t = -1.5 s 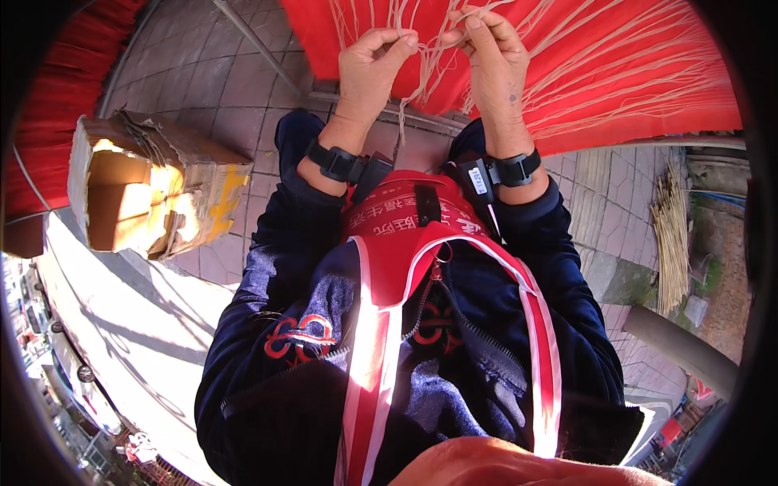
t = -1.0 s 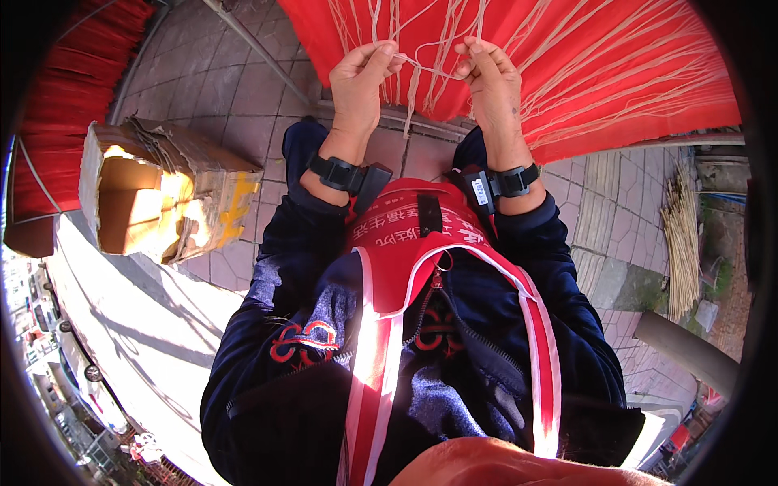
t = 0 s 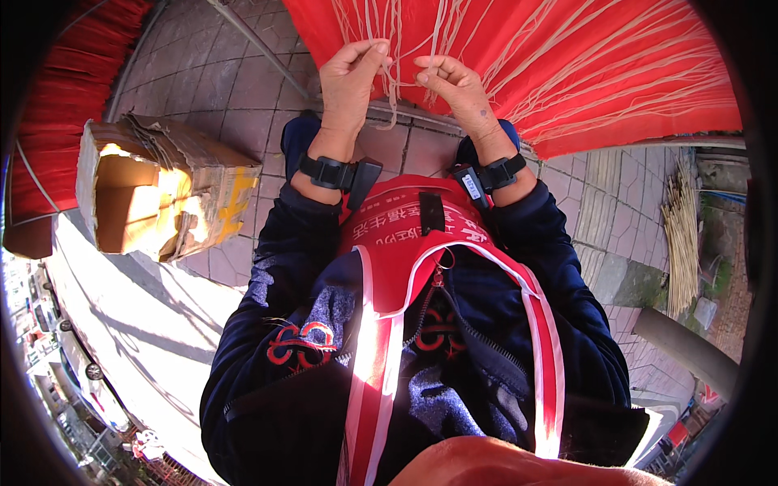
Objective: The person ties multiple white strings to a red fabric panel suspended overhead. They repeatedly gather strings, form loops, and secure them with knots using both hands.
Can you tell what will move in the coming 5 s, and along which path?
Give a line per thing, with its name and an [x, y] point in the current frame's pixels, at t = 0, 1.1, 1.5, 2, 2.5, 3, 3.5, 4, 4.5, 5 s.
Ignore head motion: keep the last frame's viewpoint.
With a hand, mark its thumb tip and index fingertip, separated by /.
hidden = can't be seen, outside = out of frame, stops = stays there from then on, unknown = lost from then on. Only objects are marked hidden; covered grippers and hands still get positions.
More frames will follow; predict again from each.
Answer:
bunch of white strings: [390, 70] [407, 88] [406, 84] [406, 80] [406, 84] [392, 87] [398, 75] [393, 78] [407, 53] [444, 81]
left hand: [381, 48]/[384, 43] [397, 86]/[399, 80] [401, 83]/[403, 81] [402, 81]/[404, 79] [396, 81]/[396, 81] [339, 66]/[342, 65] [285, 61]/[287, 59] [237, 58]/[241, 55] [201, 64]/[205, 62] [190, 56]/[196, 52]
right hand: [424, 76]/[418, 64] [416, 78]/[410, 74] [416, 79]/[410, 74] [418, 76]/[412, 71] [419, 76]/[412, 73] [461, 63]/[452, 59] [518, 58]/[510, 52] [572, 53]/[564, 48] [616, 63]/[608, 57] [630, 67]/[622, 60]

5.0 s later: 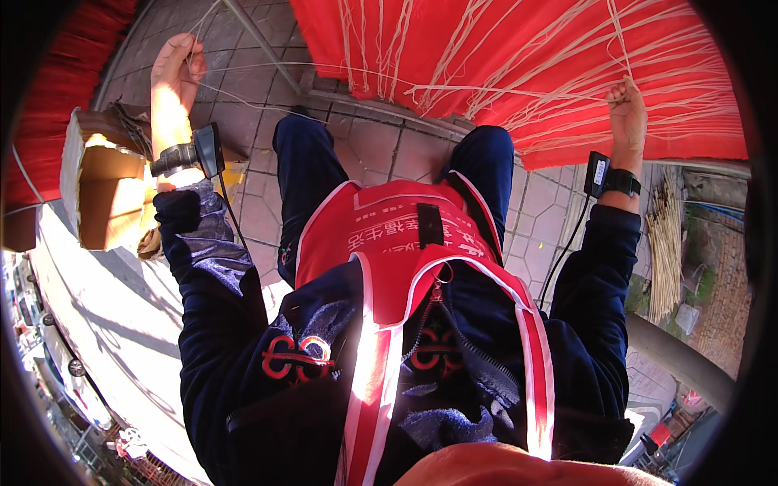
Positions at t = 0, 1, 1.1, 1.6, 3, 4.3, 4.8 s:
bunch of white strings: [450, 87] [473, 56] [484, 73] [641, 84] [442, 40] [412, 83] [426, 86]
left hand: [184, 44]/[191, 40] [165, 39]/[173, 36] [162, 44]/[169, 40] [199, 38]/[202, 35] [451, 28]/[463, 29] [409, 65]/[412, 59] [438, 80]/[446, 78]
right hand: [631, 84]/[624, 77] [655, 94]/[651, 89] [658, 93]/[657, 89] [639, 95]/[636, 86] [451, 96]/[436, 80] [444, 108]/[437, 105] [432, 113]/[430, 102]

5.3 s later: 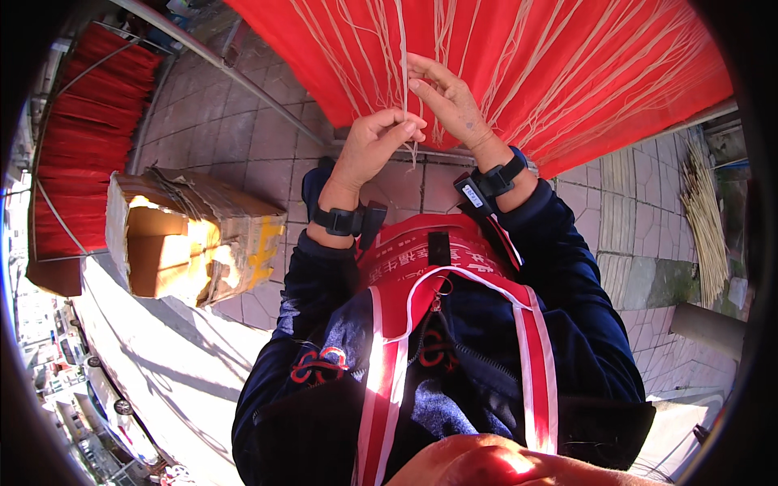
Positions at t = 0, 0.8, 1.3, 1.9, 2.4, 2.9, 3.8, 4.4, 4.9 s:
bunch of white strings: [405, 91] [386, 93] [367, 76] [419, 50] [415, 40] [410, 28] [390, 61] [406, 122] [380, 135]
left hand: [412, 124]/[422, 126] [387, 135]/[403, 138] [351, 119]/[367, 118] [394, 17]/[406, 10] [393, 15]/[401, 13] [403, 14]/[410, 14] [364, 23]/[380, 18] [403, 114]/[411, 110] [354, 116]/[359, 114]
right hand: [416, 83]/[410, 58] [400, 68]/[388, 57] [436, 65]/[423, 62] [427, 85]/[415, 85] [437, 78]/[424, 76] [414, 32]/[402, 32] [410, 60]/[402, 55] [431, 87]/[422, 84] [478, 83]/[471, 78]

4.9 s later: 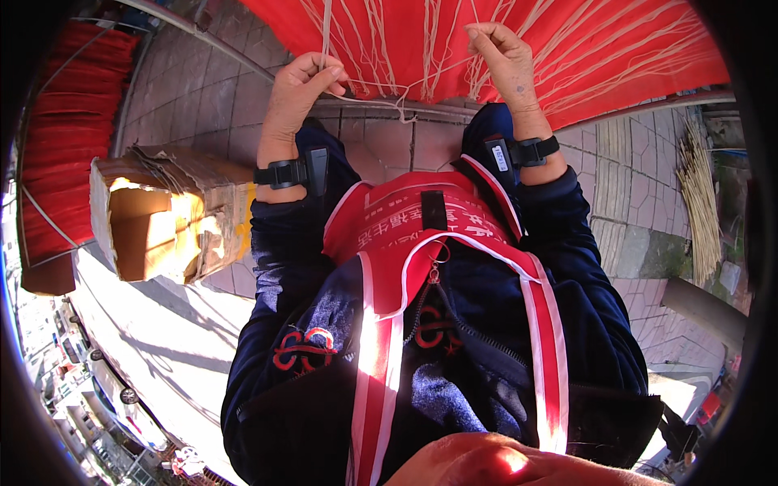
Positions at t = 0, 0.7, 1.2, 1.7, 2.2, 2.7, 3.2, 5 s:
bunch of white strings: [365, 87] [381, 118] [333, 112] [289, 97] [313, 82] [334, 69] [348, 54] outside
left hand: [336, 68]/[342, 66] [377, 102]/[380, 101] [337, 98]/[340, 97] [295, 93]/[298, 94] [316, 95]/[318, 93] [333, 102]/[337, 96] [340, 120]/[351, 119] outside
right hand: [473, 33]/[466, 29] [442, 83]/[438, 79] [480, 76]/[475, 78] [513, 65]/[505, 63] [499, 67]/[497, 64] [493, 62]/[496, 51] [420, 1]/outside outside

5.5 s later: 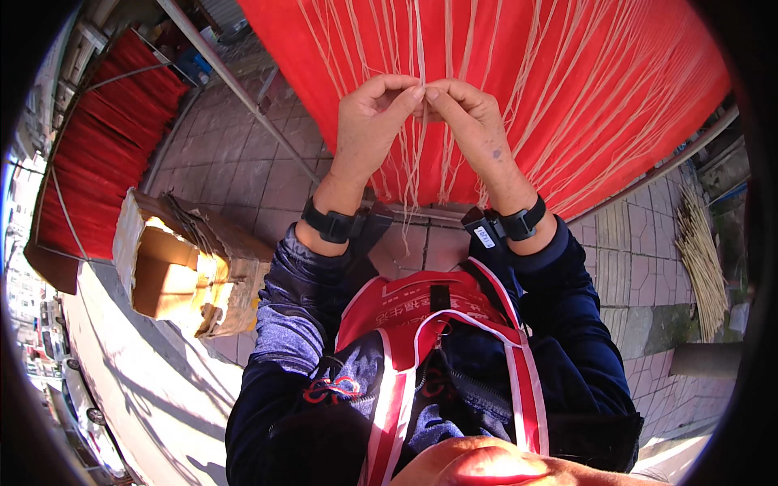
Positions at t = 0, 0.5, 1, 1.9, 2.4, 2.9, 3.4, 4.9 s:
bunch of white strings: [423, 92] [423, 96] [428, 96] [441, 116] [441, 123] [448, 129] [445, 131] [428, 143]
left hand: [417, 91]/[421, 86] [408, 88]/[409, 83] [416, 87]/[413, 74] [418, 97]/[424, 93] [415, 101]/[412, 98] [399, 89]/[409, 81] [396, 103]/[400, 100] [353, 108]/[359, 109]
right hand: [431, 91]/[416, 95] [442, 87]/[428, 90] [446, 91]/[430, 95] [459, 101]/[447, 99] [458, 103]/[445, 96] [445, 128]/[436, 122] [462, 114]/[447, 117] [449, 115]/[440, 114]

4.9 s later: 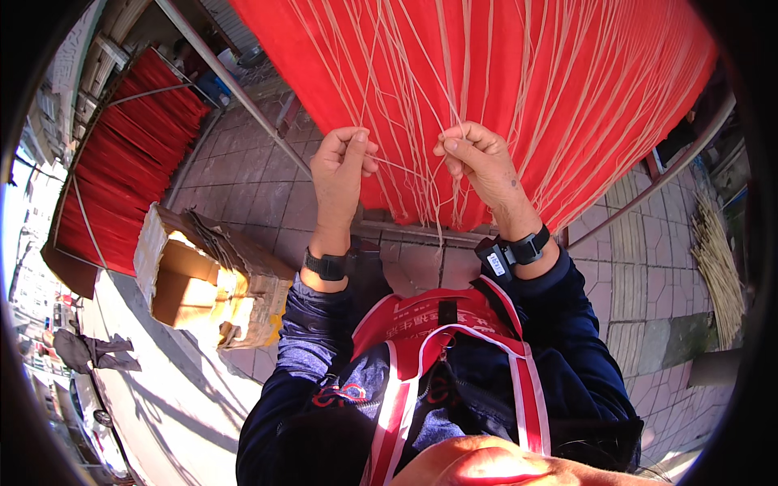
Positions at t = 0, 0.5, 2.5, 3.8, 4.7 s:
bunch of white strings: [432, 164] [445, 190] [415, 236] [463, 199] [443, 232]
left hand: [362, 134]/[367, 134] [351, 125]/[352, 123] [367, 201]/[369, 202] [306, 190]/[310, 188] [386, 192]/[393, 190]
right hand: [449, 137]/[441, 137] [487, 145]/[482, 143] [465, 235]/[464, 238] [568, 188]/[559, 184] [478, 177]/[460, 182]

